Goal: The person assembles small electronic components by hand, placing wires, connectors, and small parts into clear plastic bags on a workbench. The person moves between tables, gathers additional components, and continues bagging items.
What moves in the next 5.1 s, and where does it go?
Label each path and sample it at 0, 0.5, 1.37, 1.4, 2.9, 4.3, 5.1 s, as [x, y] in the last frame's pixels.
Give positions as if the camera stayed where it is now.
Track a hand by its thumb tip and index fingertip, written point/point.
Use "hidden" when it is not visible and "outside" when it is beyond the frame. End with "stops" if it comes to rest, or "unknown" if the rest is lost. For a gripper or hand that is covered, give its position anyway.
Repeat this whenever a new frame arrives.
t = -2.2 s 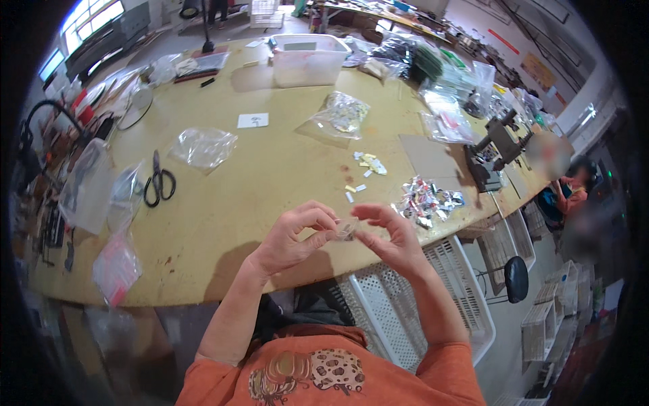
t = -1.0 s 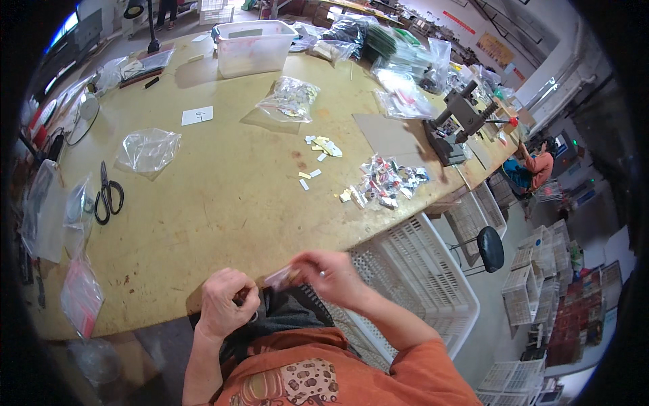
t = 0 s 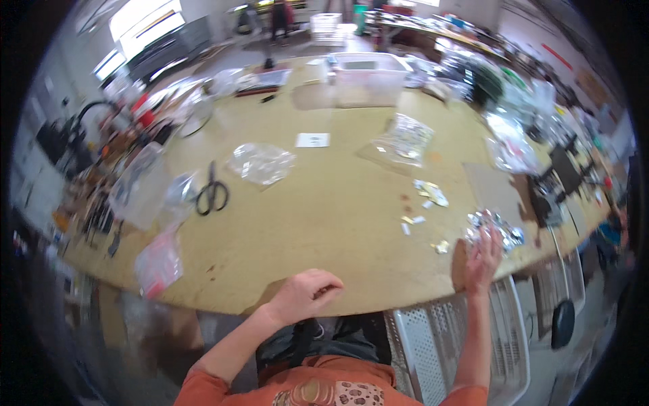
handful of yellow and white tabs: [431, 193] [431, 193] [431, 193] [431, 193] [431, 193] hidden [361, 299]
left hand: [336, 290]/[338, 286] [397, 206]/[401, 204] [436, 250]/[436, 244] [436, 251]/[436, 244] [394, 170]/[403, 164] [370, 281]/[374, 275] [372, 263]/[371, 288]
right hand: [477, 245]/[481, 229] [475, 249]/[477, 238] [475, 248]/[477, 240] [475, 249]/[477, 241] [477, 252]/[478, 244] [369, 342]/[360, 340] [348, 299]/[317, 307]

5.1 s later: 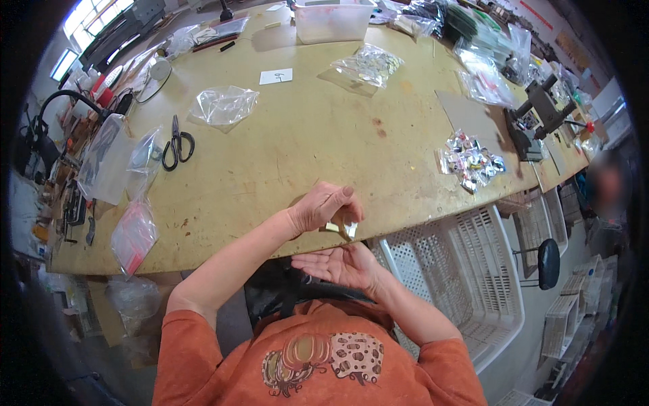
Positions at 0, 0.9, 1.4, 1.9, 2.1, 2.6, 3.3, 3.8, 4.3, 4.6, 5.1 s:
handful of yellow and white tabs: [345, 228] [333, 257] [330, 266] [327, 297] [325, 293] [319, 287] [335, 279] [347, 262] [377, 212] [393, 201] [418, 169]
pack of red-striped zip bags: [134, 236] [134, 236] [134, 236] [134, 236] [129, 238] [187, 230] [215, 158] [235, 181] stops
clear bag of yellow and white tabs: [367, 66] [367, 66] [367, 66] [367, 66] [367, 66] [367, 66] [367, 66] [367, 66] [367, 66] [381, 47] [357, 48]
left hand: [352, 187]/[355, 217] [312, 214]/[347, 237] [285, 226]/[312, 225] [174, 223]/[153, 210] [159, 229]/[149, 221] [129, 211]/[144, 201] [162, 136]/[176, 125] [253, 126]/[261, 113] [352, 82]/[358, 80] [367, 36]/[370, 35] [356, 34]/[358, 36]
right hand: [331, 233]/[301, 246] [334, 233]/[313, 237] [335, 245]/[309, 250] [327, 276]/[307, 285] [325, 271]/[305, 279] [320, 265]/[298, 271] [337, 254]/[312, 254] [348, 240]/[324, 242] [386, 200]/[359, 199] [400, 188]/[370, 186] [423, 161]/[394, 156]

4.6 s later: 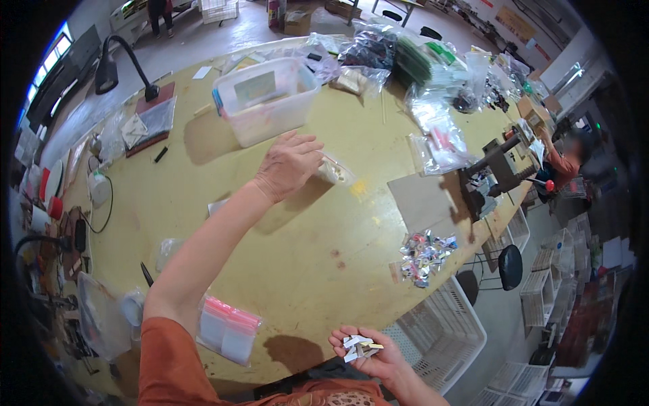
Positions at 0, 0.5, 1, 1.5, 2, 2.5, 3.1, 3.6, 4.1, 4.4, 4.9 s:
handful of yellow and white tabs: [360, 348] [374, 345] [377, 337] [366, 336] [349, 340] [360, 342] [354, 342] [312, 396] outside outside outside
pack of red-striped zip bags: [227, 329] [227, 329] [227, 329] [227, 329] [237, 326] [238, 328] [242, 327] [244, 304] [223, 295] [230, 294] [290, 321]
clear bag of yellow and white tabs: [333, 170] [310, 206] [295, 211] [291, 223] stops
left hand: [316, 163]/[320, 158] [305, 182]/[308, 180] [268, 221]/[254, 209] [262, 270]/[241, 249] [203, 312]/[195, 307] [203, 319]/[199, 323] [213, 314]/[215, 315] [218, 283]/[212, 282] [202, 276]/[196, 277] [208, 276]/[205, 278] [267, 298]/[261, 298]
right hand: [363, 330]/[341, 330] [380, 325]/[357, 323] [384, 317]/[361, 313] [370, 314]/[351, 312] [348, 320]/[328, 320] [359, 323]/[341, 323] [360, 324]/[339, 319] [321, 381]/[301, 372] [369, 404]/[363, 393] outside outside

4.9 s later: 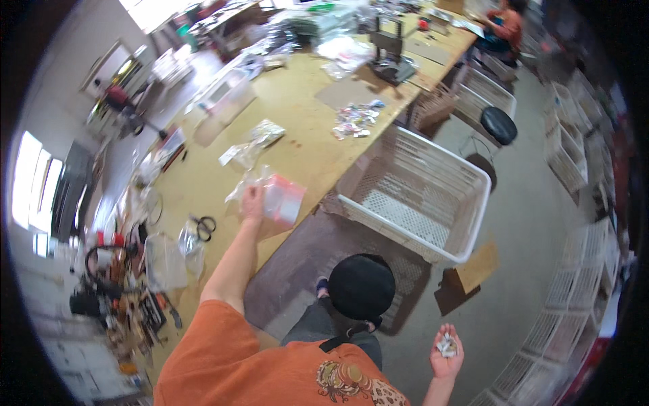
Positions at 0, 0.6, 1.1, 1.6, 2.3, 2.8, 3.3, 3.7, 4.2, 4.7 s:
handful of yellow and white tabs: [446, 346] [410, 350] [387, 335] [396, 354] [442, 377] [512, 389] [561, 339] [585, 296] [589, 247] [593, 205]
pack of red-striped zip bags: [283, 199] [243, 232] [251, 240] [260, 250] [319, 264] [469, 330] [499, 290] [536, 246] [537, 247] [548, 225]
black scissors: [203, 227] [203, 227] [213, 234] [219, 250] hidden hidden hidden hidden hidden hidden
left hand: [261, 186]/[261, 192] [223, 226]/[221, 230] [233, 248]/[231, 242] [243, 258]/[238, 250] [308, 279]/[303, 278] [461, 322]/[458, 320] [499, 287]/[497, 282] [534, 256]/[532, 252] [538, 248]/[536, 246] [550, 229]/[548, 228]
right hand: [456, 335]/[452, 325] [433, 339]/[425, 328] [418, 322]/[408, 315] [420, 340]/[413, 332] [450, 362]/[447, 355] [510, 375]/[509, 368] [551, 333]/[552, 326] [572, 301]/[572, 295] [577, 249]/[575, 245] [581, 206]/[580, 202]

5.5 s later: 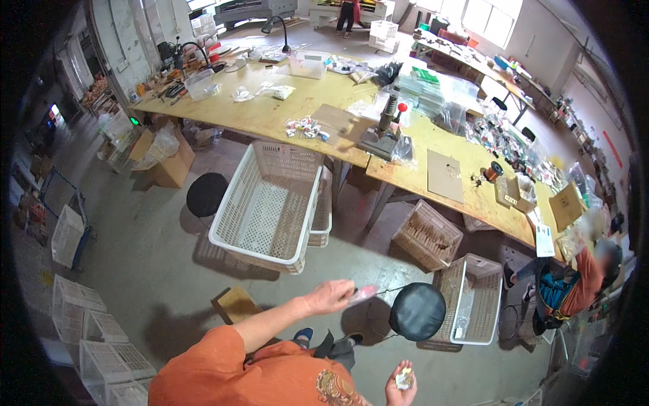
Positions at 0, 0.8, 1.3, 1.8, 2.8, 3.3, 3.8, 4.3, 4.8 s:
handful of yellow and white tabs: [404, 379] [453, 252] [462, 231] [479, 207] [482, 195] stops
pack of red-striped zip bags: [363, 294] [358, 234] [383, 207] [415, 205] [444, 193] [442, 197] [462, 201] [467, 204] [471, 195]
black scissors: hidden hidden hidden hidden hidden hidden [419, 174] [433, 143] [437, 150]
left hand: [344, 300]/[343, 294] [347, 239]/[343, 233] [372, 212]/[369, 207] [402, 210]/[398, 206] [436, 197]/[435, 188] [432, 202]/[431, 195] [421, 179]/[422, 172] [427, 141]/[428, 138] [432, 146]/[433, 144]
right hand: [411, 370]/[409, 362] [459, 244]/[456, 235] [467, 224]/[464, 217] [484, 199]/[480, 198] [449, 208]/[447, 201] [451, 211]/[448, 203] [478, 210]/[478, 206] [486, 214]/[484, 213] [487, 207]/[484, 205]

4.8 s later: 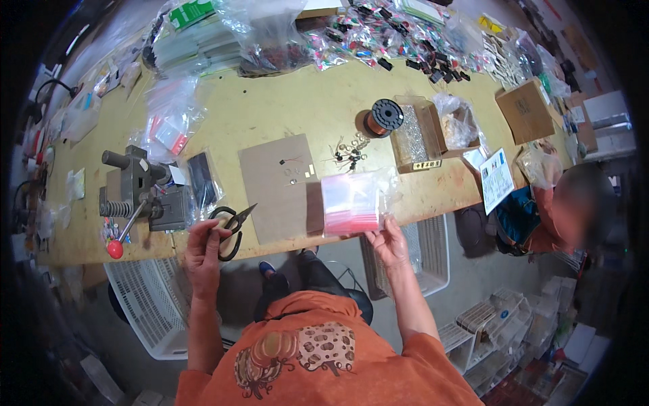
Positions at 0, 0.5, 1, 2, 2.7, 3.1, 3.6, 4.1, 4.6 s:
pack of red-striped zip bags: [353, 203] [324, 92] stops
clear bag of yellow and white tabs: [75, 184] [75, 184] [75, 184] [81, 182] [100, 179] [79, 174] [107, 198] [309, 98] [321, 121]
black scissors: [231, 226] [236, 238] [287, 238] hidden [344, 264] [353, 270] [383, 235] [406, 254] [390, 251]
left hand: [215, 233]/[217, 223] [243, 247]/[234, 229] [282, 289]/[287, 277] [89, 188]/[79, 188] [88, 184]/[92, 183] [63, 191]/[63, 184] [47, 191]/[47, 166] [294, 116]/[293, 115] [318, 149]/[325, 134]
right hand: [387, 217]/[382, 211] [342, 117]/[338, 116] [289, 229]/[280, 219] [397, 243]/[397, 248] [353, 243]/[352, 253] [358, 249]/[360, 252] [380, 224]/[381, 218] [399, 246]/[402, 240] [384, 245]/[389, 243]

